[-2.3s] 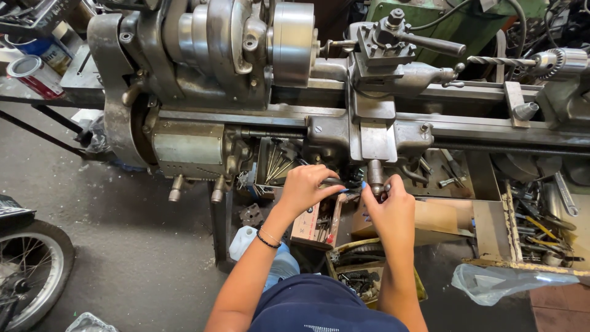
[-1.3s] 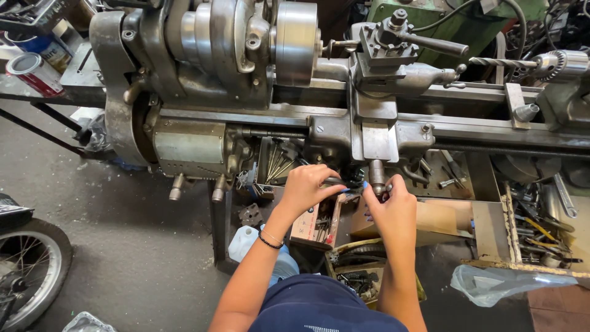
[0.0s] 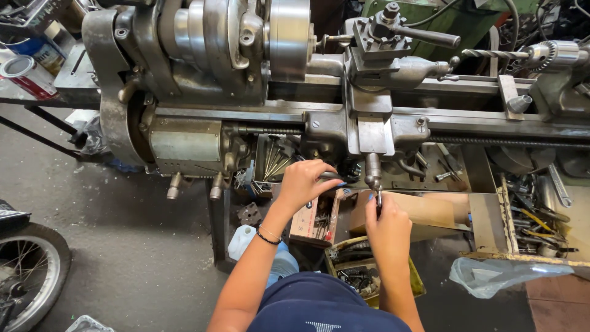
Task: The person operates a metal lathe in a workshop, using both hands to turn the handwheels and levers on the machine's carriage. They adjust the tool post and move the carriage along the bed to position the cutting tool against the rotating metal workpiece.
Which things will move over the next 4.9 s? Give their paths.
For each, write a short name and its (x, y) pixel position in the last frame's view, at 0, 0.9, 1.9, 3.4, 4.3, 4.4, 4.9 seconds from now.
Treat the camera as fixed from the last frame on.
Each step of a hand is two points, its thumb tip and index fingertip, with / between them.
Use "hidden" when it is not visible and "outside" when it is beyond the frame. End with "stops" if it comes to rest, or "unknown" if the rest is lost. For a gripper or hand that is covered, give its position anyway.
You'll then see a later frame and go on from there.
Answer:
left hand: (341, 182)/(335, 175) (341, 181)/(334, 174) (341, 182)/(334, 174) (341, 182)/(334, 174) (341, 182)/(334, 174) (341, 182)/(334, 174) (340, 183)/(333, 162)
right hand: (373, 200)/(377, 205) (371, 198)/(376, 204) (367, 187)/(376, 206) stops

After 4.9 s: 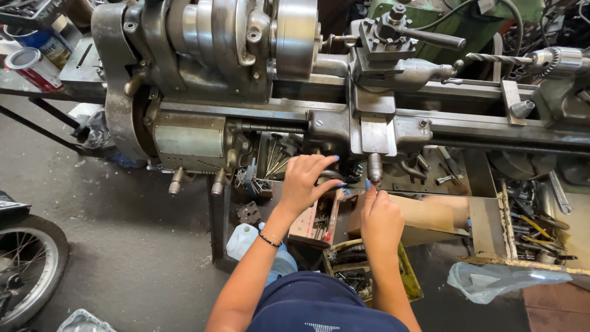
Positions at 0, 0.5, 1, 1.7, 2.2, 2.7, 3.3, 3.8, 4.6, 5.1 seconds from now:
left hand: (341, 182)/(336, 162) (330, 177)/(327, 168) stops
right hand: (368, 187)/(375, 207) (369, 185)/(375, 206) (365, 186)/(374, 206) (365, 187)/(373, 205) (363, 186)/(368, 207) (377, 194)/(379, 197) (357, 185)/(388, 195) (358, 189)/(387, 193) stops

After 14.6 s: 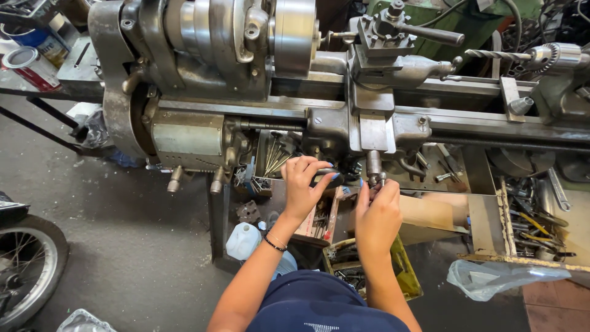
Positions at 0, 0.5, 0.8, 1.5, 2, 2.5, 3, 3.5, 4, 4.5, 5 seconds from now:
right hand: (364, 186)/(382, 186) (364, 185)/(383, 185) (365, 183)/(382, 187) (426, 106)/(466, 96) (432, 34)/(455, 34) (421, 30)/(446, 51) (409, 48)/(468, 22) (374, 181)/(396, 165) (364, 181)/(389, 175) (381, 180)/(385, 179) (392, 182)/(388, 185)

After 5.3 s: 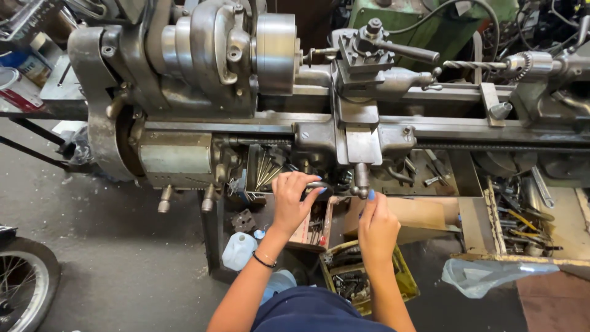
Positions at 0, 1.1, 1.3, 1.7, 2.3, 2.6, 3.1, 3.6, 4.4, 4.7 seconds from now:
right hand: (371, 194)/(371, 195) (357, 200)/(366, 202) (352, 196)/(368, 206) (355, 193)/(369, 207) (352, 194)/(366, 207) (360, 198)/(368, 199) (350, 198)/(379, 192) (349, 198)/(381, 187) stops

